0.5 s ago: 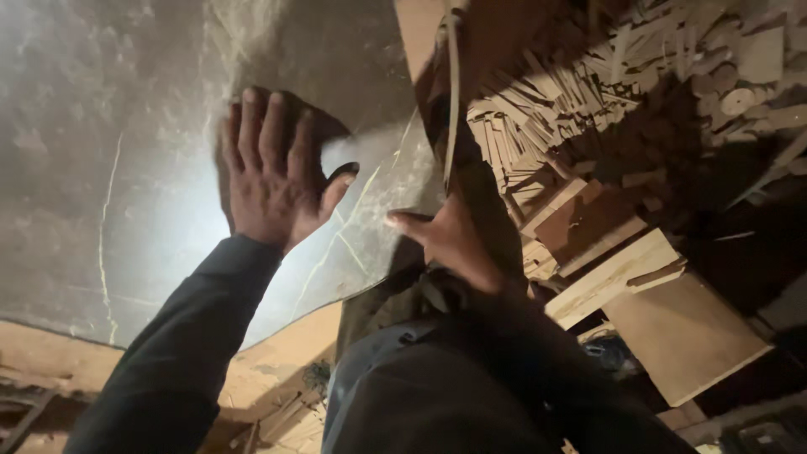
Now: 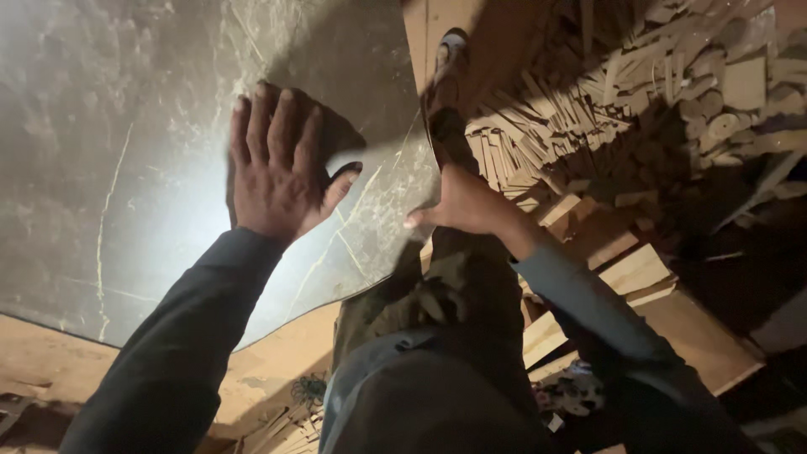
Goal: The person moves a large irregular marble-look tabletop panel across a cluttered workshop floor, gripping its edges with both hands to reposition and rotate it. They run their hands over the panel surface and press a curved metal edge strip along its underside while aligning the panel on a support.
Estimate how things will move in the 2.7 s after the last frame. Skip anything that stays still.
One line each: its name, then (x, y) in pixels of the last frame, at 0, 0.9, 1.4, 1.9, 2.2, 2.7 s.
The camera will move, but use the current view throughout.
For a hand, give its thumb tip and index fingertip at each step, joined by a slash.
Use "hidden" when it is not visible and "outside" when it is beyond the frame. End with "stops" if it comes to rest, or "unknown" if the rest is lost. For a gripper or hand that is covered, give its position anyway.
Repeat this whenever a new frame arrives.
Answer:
grey marble-look tabletop panel: (202, 139) (186, 130) (188, 130) (197, 132) (199, 131) (204, 137)
thin curved edge strip: (444, 106) (427, 82) (431, 80) (441, 85) (447, 76) (442, 55)
right hand: (409, 224)/(413, 185) (411, 176)/(404, 176) (412, 178)/(417, 187) (418, 177)/(423, 169) (424, 174)/(428, 154) (464, 93)/(451, 62)

